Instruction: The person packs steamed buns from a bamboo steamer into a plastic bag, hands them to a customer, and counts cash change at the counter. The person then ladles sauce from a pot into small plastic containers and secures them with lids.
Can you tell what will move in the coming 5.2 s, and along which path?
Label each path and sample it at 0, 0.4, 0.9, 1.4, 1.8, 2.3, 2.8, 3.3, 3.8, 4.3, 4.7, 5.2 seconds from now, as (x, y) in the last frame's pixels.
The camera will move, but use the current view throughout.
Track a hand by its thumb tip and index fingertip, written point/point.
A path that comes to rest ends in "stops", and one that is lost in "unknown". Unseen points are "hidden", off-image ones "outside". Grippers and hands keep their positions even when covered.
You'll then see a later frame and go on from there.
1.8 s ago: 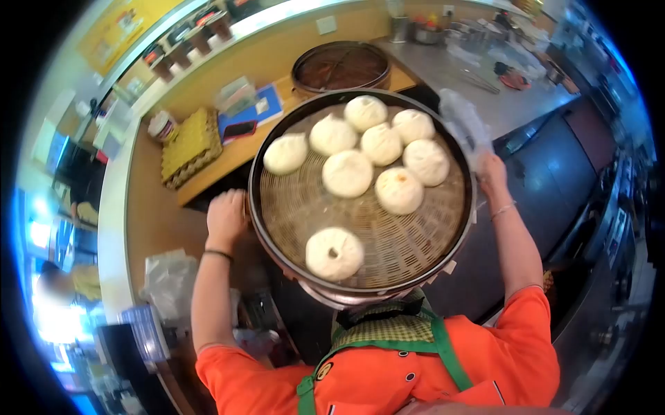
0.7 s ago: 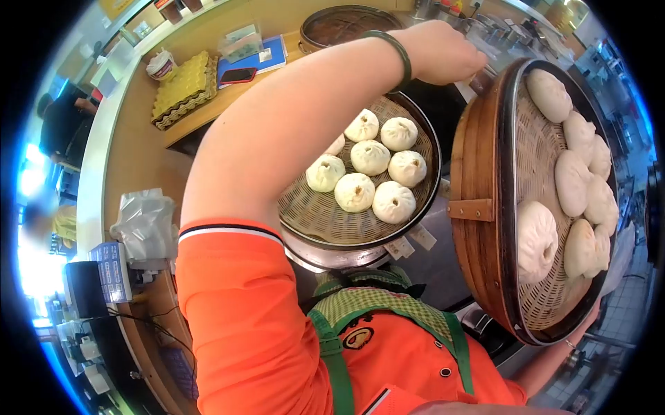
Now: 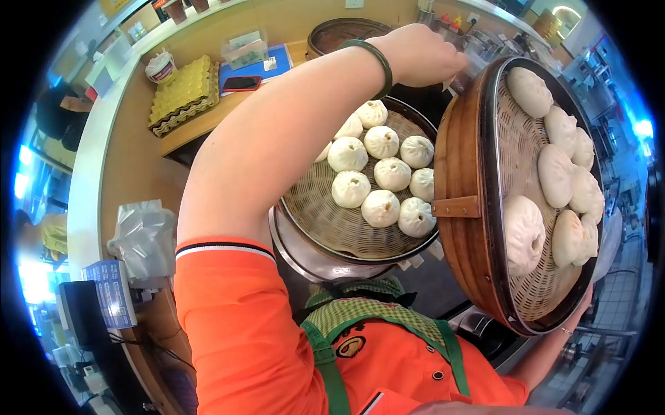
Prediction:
bamboo steamer basket of buns: (525, 195) (510, 191) (514, 191) (447, 173) (365, 163) (371, 162) stops
clear plastic bag: (608, 244) (603, 240) (612, 229) (574, 205) (497, 171) (566, 152) (425, 183) (469, 106) (363, 141) (371, 104) (367, 112) (379, 111)
white steamed bun: (587, 237) (577, 232) (583, 226) (525, 199) (438, 169) (439, 169) (435, 162) (463, 117) (362, 124) (372, 108) (370, 109) (383, 105)
white steamed bun: (556, 175) (542, 171) (542, 167) (462, 144) (362, 137) (366, 138) (366, 138) (366, 138) (361, 148) (362, 129) (356, 136) (374, 131)
left hand: (445, 68)/(443, 61) (412, 62)/(410, 60) (391, 63)/(386, 61) (322, 85)/(321, 80) (263, 116)/(264, 112) (255, 124)/(269, 103) (267, 154)/(272, 112) (284, 170)/(293, 137) (347, 158)/(345, 115) (357, 93)/(350, 92) (356, 90)/(340, 86) (378, 61)/(373, 62)
right hand: (577, 279)/(571, 277) (571, 271)/(565, 268) (582, 254)/(576, 252) (552, 238)/(546, 233) (496, 199)/(492, 192) (537, 184)/(538, 181) (443, 195)/(432, 162) (473, 125)/(464, 99) (381, 162)/(358, 105) (382, 81)/(367, 89) (414, 103)/(415, 70) (416, 111)/(410, 107)

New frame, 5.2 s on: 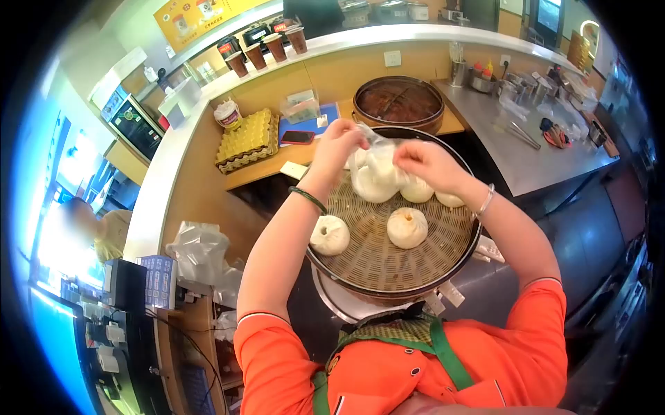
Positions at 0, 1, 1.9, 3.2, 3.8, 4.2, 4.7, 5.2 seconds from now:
clear plastic bag: (376, 169) (137, 216) (132, 223) (132, 223) (132, 223) (132, 223) hidden hidden
white steamed bun: (382, 164) (137, 213) (139, 216) (139, 216) (139, 216) (139, 216) hidden hidden
white steamed bun: (372, 186) (138, 224) (135, 236) (135, 236) (135, 236) (135, 236) hidden hidden
blue banknote: hidden hidden (120, 248) (300, 187) (323, 208) (280, 148) (261, 148) (299, 101)
left hand: (366, 130)/(367, 130) (118, 199)/(117, 195) (123, 230)/(122, 236) (280, 193)/(289, 193) (308, 207)/(310, 211) (251, 135)/(255, 139) (246, 132)/(250, 133) (285, 115)/(283, 118)
right hand: (400, 167)/(396, 165) (455, 174)/(451, 167) (450, 187)/(446, 182) (362, 230)/(347, 218) (298, 186)/(294, 174) (262, 135)/(271, 135) (263, 129)/(263, 130) (300, 112)/(301, 111)

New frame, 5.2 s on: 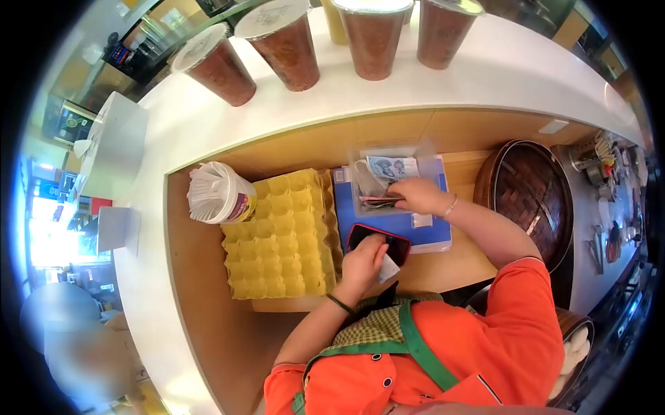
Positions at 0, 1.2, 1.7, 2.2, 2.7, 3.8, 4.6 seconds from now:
blue banknote: (392, 168) (393, 220) hidden hidden hidden hidden hidden
pink banknotes: (380, 199) (443, 160) (404, 175) (404, 200) (404, 223) stops
bunch of green banknotes: (378, 197) (428, 181) (375, 192) (358, 214) (338, 246) (481, 202) (280, 288)
left hand: (382, 244)/(377, 247) (375, 179)/(371, 177) (373, 195)/(373, 182) (355, 213)/(354, 192) (333, 229)/(346, 205) (405, 207)/(409, 203) (302, 240)/(309, 235)
right hand: (398, 207)/(396, 198) (446, 183)/(445, 185) (417, 200)/(420, 198) (378, 228)/(383, 221) (363, 253)/(354, 243) (488, 183)/(478, 184) (345, 241)/(346, 194)

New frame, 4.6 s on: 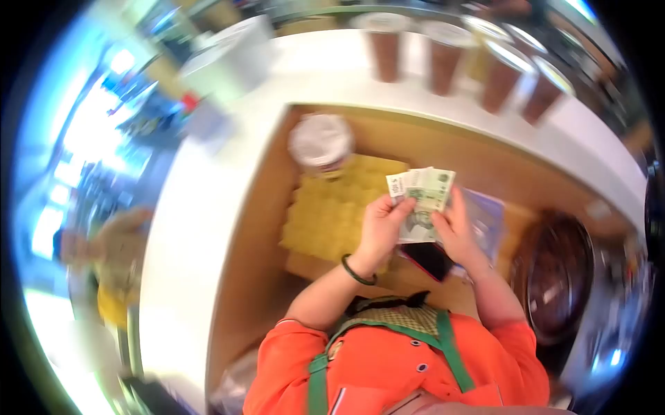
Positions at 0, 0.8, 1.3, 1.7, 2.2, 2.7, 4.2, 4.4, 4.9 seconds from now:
woven bamboo steamer lid: (553, 276) (553, 276) (553, 276) (553, 276) (553, 276) (553, 276) (560, 276) (568, 284) (601, 308)
bunch of green banknotes: (421, 201) (155, 310) hidden hidden hidden hidden hidden hidden hidden
left hand: (407, 198)/(411, 198) (238, 298)/(220, 288) outside outside outside outside outside outside outside
right hand: (436, 216)/(448, 182) (401, 269)/(396, 255) (417, 364)/(412, 363) outside outside outside (576, 303)/(569, 296) (586, 307)/(580, 299) (616, 323)/(607, 322)

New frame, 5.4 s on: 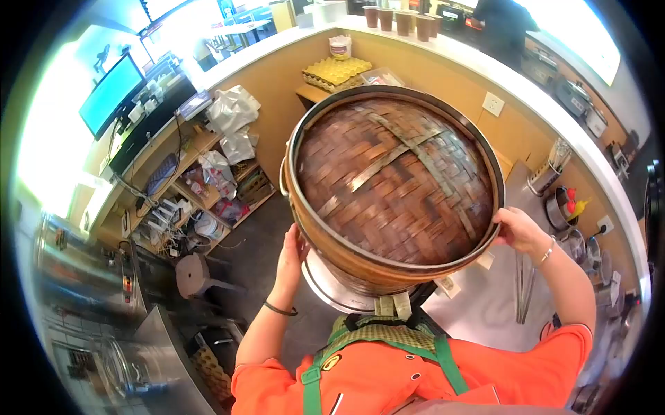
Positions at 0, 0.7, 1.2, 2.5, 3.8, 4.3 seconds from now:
woven bamboo steamer lid: (393, 185) (396, 180) (428, 174) stops
left hand: (287, 233)/(299, 223) (293, 224)/(305, 214) (385, 357)/(386, 358) (588, 379)/(595, 373) (592, 392)/(590, 391) unknown
right hand: (499, 215)/(492, 220) (494, 191)/(483, 206) (458, 379)/(454, 379) outside/(571, 414) unknown

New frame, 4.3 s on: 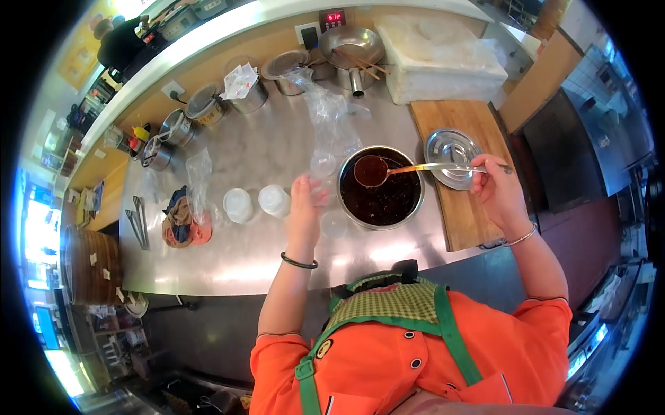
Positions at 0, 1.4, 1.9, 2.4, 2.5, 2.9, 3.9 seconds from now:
metal ladle: (421, 168) (435, 176) (417, 211) (423, 184) (419, 185) (395, 207) (416, 210)
small clear plastic sauce cup: (317, 193) (350, 190) (336, 200) (336, 199) (340, 197) (343, 196) (303, 246)
left hand: (300, 181)/(311, 175) (327, 180)/(354, 175) (314, 190)/(340, 186) (314, 190)/(336, 183) (317, 188)/(339, 181) (321, 187)/(345, 179) (279, 241)/(301, 228)
right hand: (489, 160)/(476, 163) (509, 197)/(495, 196) (450, 225)/(443, 224) (494, 190)/(479, 190) (496, 190)/(480, 189) (469, 229)/(454, 225) (428, 235)/(425, 220)

